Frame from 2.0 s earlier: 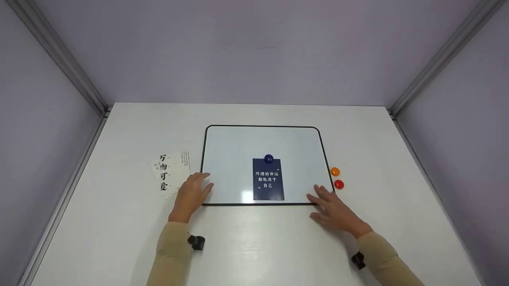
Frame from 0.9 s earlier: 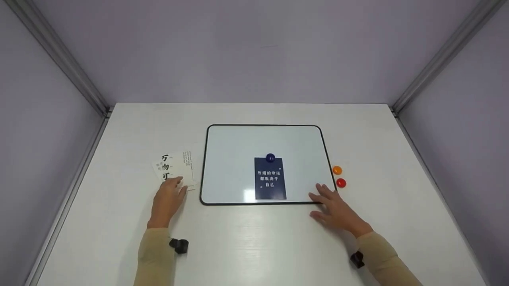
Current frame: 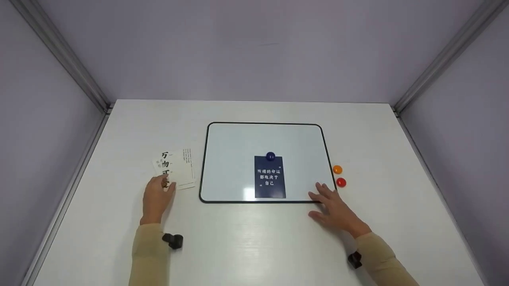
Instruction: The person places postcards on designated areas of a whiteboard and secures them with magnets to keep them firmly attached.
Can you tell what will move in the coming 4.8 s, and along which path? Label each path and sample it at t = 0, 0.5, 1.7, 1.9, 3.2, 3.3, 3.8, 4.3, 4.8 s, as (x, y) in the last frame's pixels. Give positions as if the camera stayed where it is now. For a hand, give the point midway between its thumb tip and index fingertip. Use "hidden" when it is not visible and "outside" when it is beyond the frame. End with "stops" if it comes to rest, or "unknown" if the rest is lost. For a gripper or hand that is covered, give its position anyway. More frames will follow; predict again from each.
cream postcard with bold black calligraphy: (177, 169) (178, 168) (176, 166) (176, 165) (181, 164) (181, 164) (187, 164) (194, 164) (198, 164)
left hand: (173, 178) (170, 175) (171, 175) (170, 174) (174, 170) (174, 170) (180, 170) (186, 170) (191, 170)

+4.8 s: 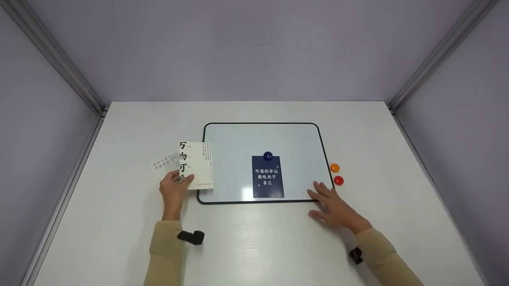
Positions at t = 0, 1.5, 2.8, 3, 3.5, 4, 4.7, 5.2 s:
cream postcard with bold black calligraphy: (196, 165) (211, 165) (221, 172) (222, 172) (222, 174) (226, 174) (228, 175) (230, 175)
left hand: (189, 171) (203, 170) (214, 176) (214, 177) (214, 178) (219, 178) (221, 180) (224, 180)

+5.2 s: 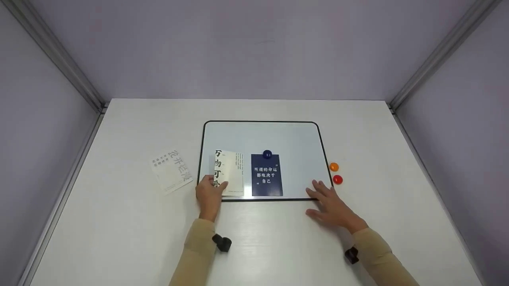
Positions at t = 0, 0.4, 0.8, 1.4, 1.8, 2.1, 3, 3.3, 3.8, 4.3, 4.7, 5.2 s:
left hand: (223, 178) (224, 180) (224, 180) (224, 180) (223, 179) (220, 179) (222, 182) (226, 186) (233, 191) stops

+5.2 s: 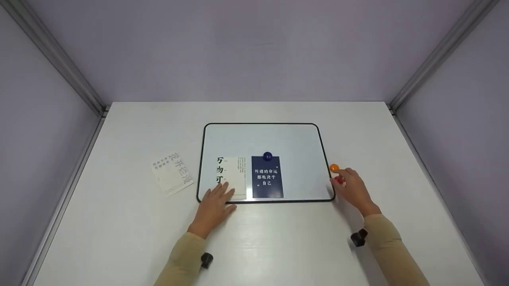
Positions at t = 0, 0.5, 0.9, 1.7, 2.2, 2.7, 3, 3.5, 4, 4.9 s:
right hand: (331, 175) (334, 172) (334, 170) (336, 166) (335, 168) (335, 168) (335, 168) (334, 167) (334, 166) (329, 164)

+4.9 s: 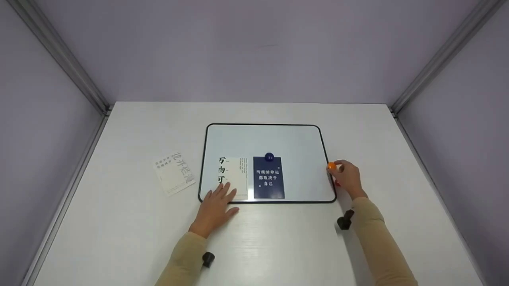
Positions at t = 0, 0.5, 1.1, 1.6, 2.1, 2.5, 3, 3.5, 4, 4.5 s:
orange round magnet: (331, 167) (327, 165) (322, 164) (316, 163) (310, 162) (305, 161) (301, 160) (296, 159) (290, 159) (282, 160)
right hand: (331, 165) (327, 164) (322, 163) (316, 163) (311, 163) (305, 163) (301, 161) (296, 160) (290, 160) (283, 160)

